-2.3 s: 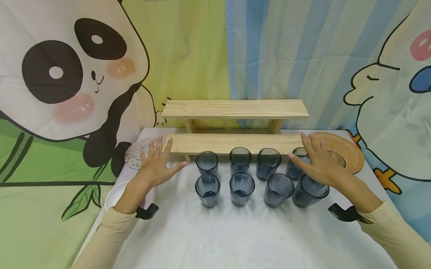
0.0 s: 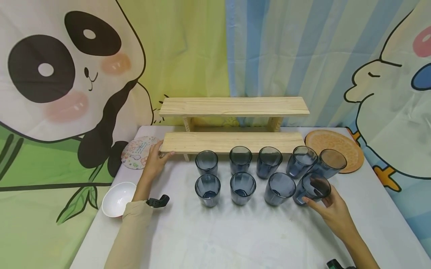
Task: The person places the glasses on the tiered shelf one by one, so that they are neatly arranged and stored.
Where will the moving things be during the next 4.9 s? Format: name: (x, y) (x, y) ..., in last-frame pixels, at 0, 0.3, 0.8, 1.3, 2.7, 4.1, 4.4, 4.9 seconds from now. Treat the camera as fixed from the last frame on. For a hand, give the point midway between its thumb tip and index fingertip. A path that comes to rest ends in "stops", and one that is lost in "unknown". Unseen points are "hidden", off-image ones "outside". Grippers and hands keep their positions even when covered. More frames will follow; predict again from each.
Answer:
blue-gray drinking glass: (312, 189) (313, 190) (318, 184) (328, 159) (302, 91) stops
right hand: (308, 189) (308, 189) (314, 182) (324, 159) (298, 86) (304, 150) (295, 180) (281, 191)

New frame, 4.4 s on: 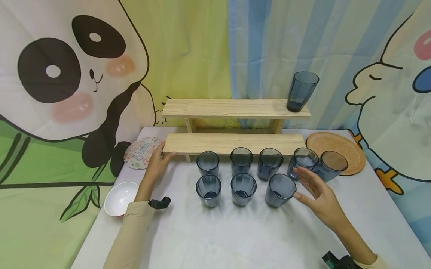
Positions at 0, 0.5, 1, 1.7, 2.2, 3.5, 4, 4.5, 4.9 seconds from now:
blue-gray drinking glass: (280, 191) (280, 191) (280, 190) (286, 187) (296, 155) (273, 92) stops
right hand: (295, 181) (282, 192) (279, 192) (284, 187) (292, 157) (269, 92) (270, 87) (270, 87) (281, 93)

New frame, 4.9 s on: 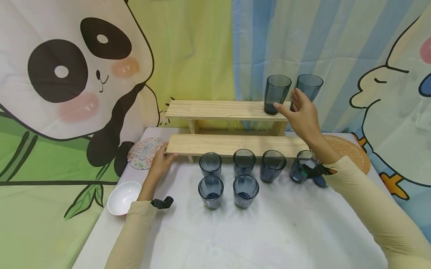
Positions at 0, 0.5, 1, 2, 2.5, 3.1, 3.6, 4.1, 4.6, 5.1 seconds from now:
blue-gray drinking glass: (246, 191) (246, 191) (246, 191) (246, 192) (250, 177) (249, 123) (245, 97) (244, 93) stops
right hand: (285, 95) (264, 167) (245, 191) (242, 192) (245, 176) (244, 122) (240, 96) (239, 91) (240, 87) (245, 87)

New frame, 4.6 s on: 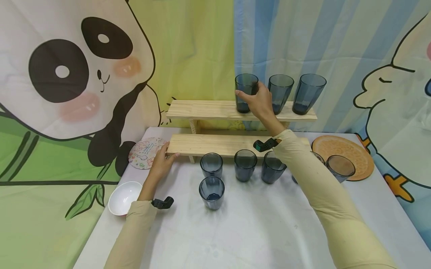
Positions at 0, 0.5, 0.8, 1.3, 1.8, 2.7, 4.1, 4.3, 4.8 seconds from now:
blue-gray drinking glass: (212, 193) (212, 193) (212, 193) (212, 193) (212, 193) (212, 193) (214, 139) (211, 124) (215, 102)
right hand: (242, 86) (246, 87) (249, 93) (239, 132) (218, 188) (208, 193) (209, 138) (206, 121) (210, 98)

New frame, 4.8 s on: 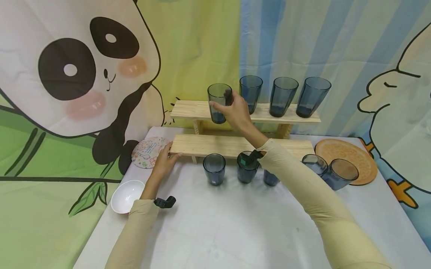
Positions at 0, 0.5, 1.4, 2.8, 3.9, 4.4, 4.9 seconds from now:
blue-gray drinking glass: (220, 103) (218, 95) stops
blue-gray drinking glass: (340, 174) (340, 174) (340, 174) (340, 174) (339, 176) (355, 159) (324, 130)
right hand: (214, 99) (214, 85) (219, 84) (352, 149) (339, 175) (356, 155) (322, 129)

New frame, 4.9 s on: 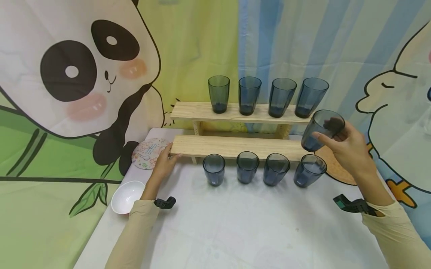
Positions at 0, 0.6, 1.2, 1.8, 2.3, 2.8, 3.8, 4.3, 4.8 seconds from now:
blue-gray drinking glass: (322, 130) (248, 126) (205, 114) (187, 97) stops
right hand: (320, 129) (244, 123) (201, 112) (184, 88) (183, 81) (184, 84) (189, 112) (274, 116) (319, 154)

